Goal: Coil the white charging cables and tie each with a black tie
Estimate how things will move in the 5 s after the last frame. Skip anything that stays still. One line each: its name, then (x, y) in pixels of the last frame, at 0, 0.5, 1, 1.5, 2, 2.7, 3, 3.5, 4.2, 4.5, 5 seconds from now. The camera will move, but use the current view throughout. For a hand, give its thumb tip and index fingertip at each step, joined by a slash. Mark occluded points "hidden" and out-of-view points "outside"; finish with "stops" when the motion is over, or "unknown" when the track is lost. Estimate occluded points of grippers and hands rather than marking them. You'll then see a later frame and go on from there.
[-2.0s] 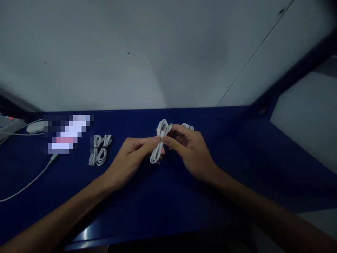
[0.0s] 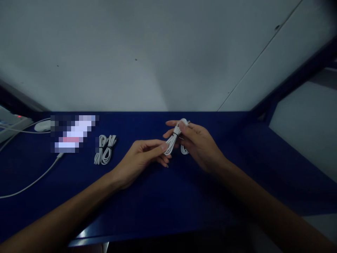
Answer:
coiled white charging cable: (175, 136) (174, 142) (174, 141) (173, 139) (175, 150) (190, 150) (187, 154) (184, 156) (185, 153) (187, 153) (186, 156)
left hand: (170, 146)/(174, 153) (176, 151)/(176, 160) (173, 150)/(176, 150) (173, 147)/(178, 148) (179, 158)/(187, 175) (187, 172)/(186, 175) (189, 172)/(188, 181) (190, 180)/(182, 180) (186, 171)/(178, 184) (185, 169)/(183, 186) (189, 178)/(183, 187)
right hand: (177, 122)/(167, 125) (178, 123)/(164, 126) (175, 129)/(165, 126) (175, 128)/(166, 122) (170, 135)/(161, 135) (192, 119)/(207, 146) (185, 126)/(204, 152) (180, 129)/(200, 154) (183, 126)/(201, 152) (184, 126)/(203, 151) (182, 128)/(201, 152)

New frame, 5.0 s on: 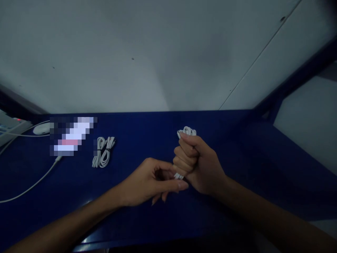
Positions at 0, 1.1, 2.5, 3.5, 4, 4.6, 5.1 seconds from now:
coiled white charging cable: (184, 161) (183, 151) (201, 121) (198, 137) (202, 133) (170, 155) (196, 128)
left hand: (187, 184)/(182, 192) (186, 174)/(180, 186) (173, 157)/(182, 163) (176, 159)/(184, 167) (176, 159)/(181, 160) (165, 145)/(169, 140) (162, 142)/(168, 139)
right hand: (179, 132)/(200, 157) (182, 130)/(182, 149) (194, 115)/(201, 114) (193, 127)/(195, 126) (194, 119)/(196, 118) (168, 147)/(170, 152) (192, 124)/(192, 128)

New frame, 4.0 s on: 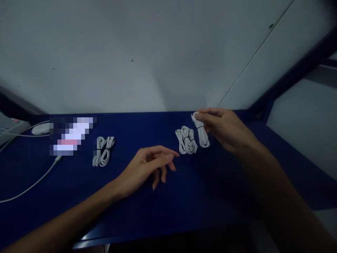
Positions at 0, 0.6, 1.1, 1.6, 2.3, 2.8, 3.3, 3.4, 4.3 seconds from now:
coiled white charging cable: (201, 129) (171, 147) (195, 125) (198, 135) (195, 138) stops
coiled white charging cable: (98, 151) (98, 151) (98, 151) (98, 151) (98, 151) (98, 151) (117, 148) (121, 147) (158, 141)
black twist tie: (98, 149) (98, 149) (98, 149) (98, 149) (98, 149) (98, 149) (117, 146) (121, 146) (159, 141)
left hand: (176, 154)/(181, 157) (165, 141)/(169, 137) (162, 139)/(168, 136) (164, 141)/(169, 138) (166, 143)/(169, 141) (167, 147)/(166, 140) (107, 139)/(101, 140) (106, 140)/(102, 142) (160, 136)/(161, 127)
right hand: (193, 118)/(194, 116) (169, 143)/(170, 149) (190, 122)/(191, 126) (194, 132)/(194, 133) (192, 134)/(191, 131) (190, 132)/(190, 131) (192, 123)/(195, 122) (192, 122)/(194, 121) (163, 144)/(162, 142)

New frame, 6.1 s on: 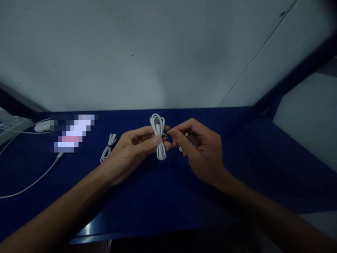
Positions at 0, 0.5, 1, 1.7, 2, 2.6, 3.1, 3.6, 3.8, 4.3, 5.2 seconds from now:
coiled white charging cable: (159, 137) (157, 134) (155, 132) (156, 134) (157, 138) (153, 132) (155, 135) (154, 133) (154, 134) stops
left hand: (163, 138)/(171, 126) (164, 142)/(162, 131) (161, 141)/(161, 130) (161, 138)/(165, 126) (164, 143)/(166, 132) (157, 134)/(159, 125) (160, 138)/(163, 130) (160, 136)/(160, 127) (160, 138)/(160, 129) (160, 137)/(160, 128) (160, 140)/(160, 130)
right hand: (172, 132)/(171, 138) (168, 133)/(169, 138) (169, 129)/(167, 139) (168, 136)/(167, 139) (170, 137)/(168, 140) (171, 134)/(168, 137) (174, 130)/(172, 132) (174, 132)/(171, 131) (172, 136)/(170, 134) (174, 131)/(169, 131) (171, 135)/(169, 140)

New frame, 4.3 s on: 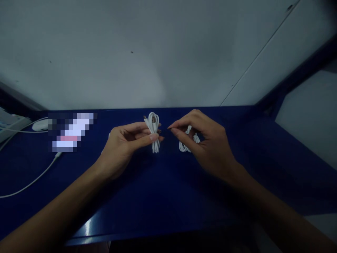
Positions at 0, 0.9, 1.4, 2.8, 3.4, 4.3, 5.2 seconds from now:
coiled white charging cable: (154, 132) (155, 134) (153, 132) (155, 138) (157, 138) (161, 141) (160, 144)
black twist tie: (164, 130) (164, 136) (162, 136) (162, 142) (162, 142) (166, 146) (164, 144)
left hand: (160, 136)/(161, 127) (160, 140)/(161, 129) (161, 136)/(158, 129) (162, 144)/(162, 133) (161, 147)/(165, 135) (164, 151)/(168, 142) (163, 149)/(169, 137)
right hand: (175, 131)/(170, 131) (172, 135)/(169, 140) (167, 140)/(165, 140) (168, 141)/(169, 149) (163, 142)/(165, 144) (166, 144)/(167, 149) (173, 135)/(170, 139)

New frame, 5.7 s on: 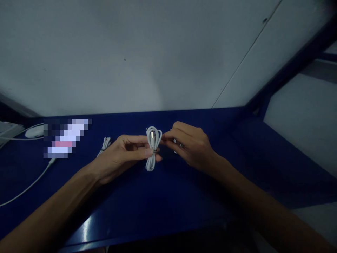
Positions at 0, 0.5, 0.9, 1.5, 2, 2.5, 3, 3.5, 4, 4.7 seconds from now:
coiled white charging cable: (153, 148) (150, 140) (143, 141) (122, 136) (124, 136) (124, 136) (129, 138) (133, 141) (136, 144) (137, 142)
black twist tie: (157, 150) (138, 139) (157, 139) (159, 129) (159, 131) (158, 136) (163, 141) (159, 148) (158, 152) (162, 143)
left hand: (155, 152)/(160, 145) (159, 157)/(167, 139) (161, 152)/(160, 134) (147, 134)/(145, 129) (146, 131)/(149, 137) (149, 135)/(150, 140) (152, 143)/(154, 145) (155, 148)/(155, 154) (155, 154)/(158, 155) (155, 142)/(160, 147)
right hand: (165, 139)/(163, 142) (166, 135)/(165, 138) (164, 137)/(164, 139) (173, 125)/(172, 128) (172, 126)/(171, 129) (166, 135)/(166, 135) (171, 123)/(168, 136) (160, 149)/(160, 152) (160, 155)/(162, 157) (166, 144)/(168, 145)

